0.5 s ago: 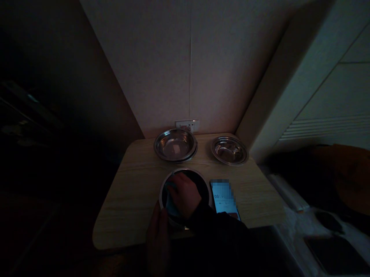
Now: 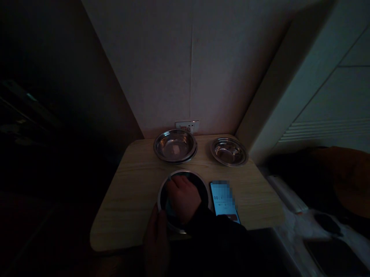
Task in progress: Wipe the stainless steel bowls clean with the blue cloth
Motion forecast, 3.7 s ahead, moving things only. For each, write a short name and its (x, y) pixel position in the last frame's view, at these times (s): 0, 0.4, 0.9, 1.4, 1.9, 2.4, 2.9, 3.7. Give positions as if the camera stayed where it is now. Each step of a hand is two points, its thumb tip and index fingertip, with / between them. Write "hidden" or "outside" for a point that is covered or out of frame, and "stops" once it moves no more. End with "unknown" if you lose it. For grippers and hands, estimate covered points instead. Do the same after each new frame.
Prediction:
blue cloth: (172, 202) (177, 183) (172, 177) (174, 173) (189, 172) (200, 185) (195, 200) (187, 229)
right hand: (170, 188)/(167, 186) (170, 183)/(168, 182) (164, 185)/(161, 184) (170, 177)/(168, 178) (184, 179)/(182, 178) (192, 189)/(191, 189) unknown

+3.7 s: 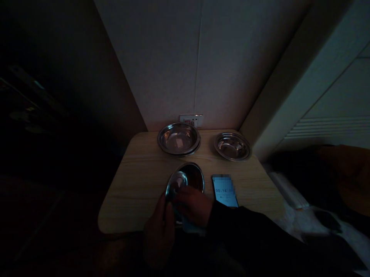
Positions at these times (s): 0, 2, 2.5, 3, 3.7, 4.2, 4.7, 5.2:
blue cloth: (188, 218) (162, 198) (167, 216) (175, 230) (177, 215) (180, 219) (188, 196) (163, 198)
right hand: (177, 203)/(173, 202) (159, 189)/(161, 181) (164, 204)/(161, 198) (169, 217)/(165, 212) (175, 225)/(171, 221) (175, 215)/(168, 212) (182, 194)/(179, 194) (155, 204)/(150, 200)

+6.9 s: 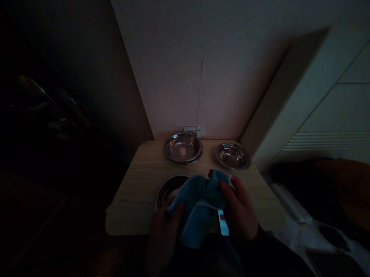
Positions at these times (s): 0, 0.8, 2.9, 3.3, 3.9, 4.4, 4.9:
stainless steel bowl: (179, 202) (179, 202) (179, 202) (179, 202) (180, 202) (183, 199) (188, 205)
blue cloth: (199, 205) (188, 211) (199, 203) (206, 226) (232, 205) (225, 199) (202, 200)
right hand: (220, 181)/(218, 178) (210, 211)/(203, 192) (183, 245)/(170, 238) (208, 209)/(199, 196) (244, 195)/(239, 190) (235, 202)/(230, 190) (199, 229)/(191, 212)

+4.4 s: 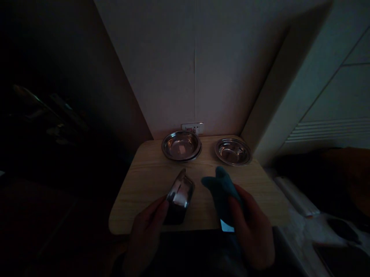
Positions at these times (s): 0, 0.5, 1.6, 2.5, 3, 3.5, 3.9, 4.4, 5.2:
stainless steel bowl: (179, 198) (184, 203) (191, 205) (191, 215) (194, 212) (190, 211) (187, 213) stops
blue cloth: (223, 195) (198, 198) (212, 198) (201, 198) (205, 185) (194, 197) (201, 185) (199, 193) (193, 200)
left hand: (167, 199)/(171, 197) (177, 210)/(182, 205) (178, 208)/(184, 214) (178, 215)/(180, 214) (174, 212)/(178, 214) (176, 210)/(180, 212) (172, 207)/(178, 214) (172, 206)/(178, 216) (175, 210)/(182, 222)
right hand: (232, 199)/(228, 186) (195, 227)/(187, 211) (206, 225)/(196, 206) (193, 208)/(189, 208) (196, 199)/(192, 196) (184, 212)/(181, 210) (198, 192)/(192, 187) (193, 209)/(186, 202) (185, 219)/(180, 214)

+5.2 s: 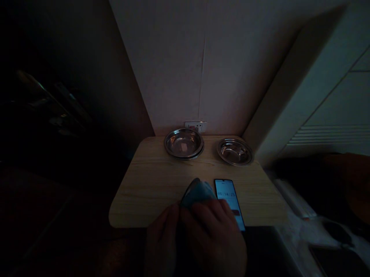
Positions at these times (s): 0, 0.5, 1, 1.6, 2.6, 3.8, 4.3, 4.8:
stainless steel bowl: (190, 205) (192, 203) (193, 201) (198, 212) (192, 218) (183, 209) (185, 212) (184, 212)
blue cloth: (198, 195) (204, 185) (204, 186) (209, 185) (204, 195) (229, 204) (226, 211) (208, 196)
left hand: (180, 204)/(185, 216) (181, 203)/(188, 214) (183, 204)/(190, 215) (179, 206)/(183, 215) (178, 209)/(185, 223) (158, 200)/(165, 204) (160, 198)/(168, 207) (161, 203)/(169, 210)
right hand: (191, 213)/(185, 208) (193, 213)/(188, 206) (194, 214)/(189, 208) (211, 198)/(203, 190) (196, 208)/(191, 207) (237, 173)/(232, 168) (230, 191)/(229, 189) (209, 210)/(204, 193)

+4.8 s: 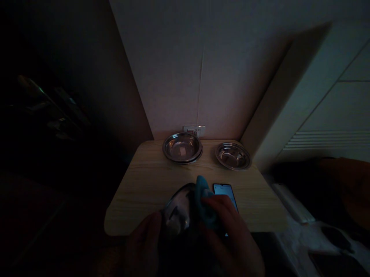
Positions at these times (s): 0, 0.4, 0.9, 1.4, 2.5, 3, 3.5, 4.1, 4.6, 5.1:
stainless steel bowl: (182, 219) (183, 220) (182, 228) (181, 227) (186, 215) (188, 209) (183, 214) (180, 217) (183, 208) (182, 201)
blue cloth: (206, 202) (203, 209) (196, 209) (193, 204) (213, 211) (221, 214) (216, 206) (196, 206) (202, 193) (218, 200)
left hand: (158, 211)/(167, 218) (162, 217)/(169, 231) (168, 223)/(173, 229) (162, 223)/(166, 231) unknown
right hand: (207, 218)/(202, 200) (206, 229)/(198, 205) (194, 226)/(185, 213) (189, 228)/(180, 213) unknown

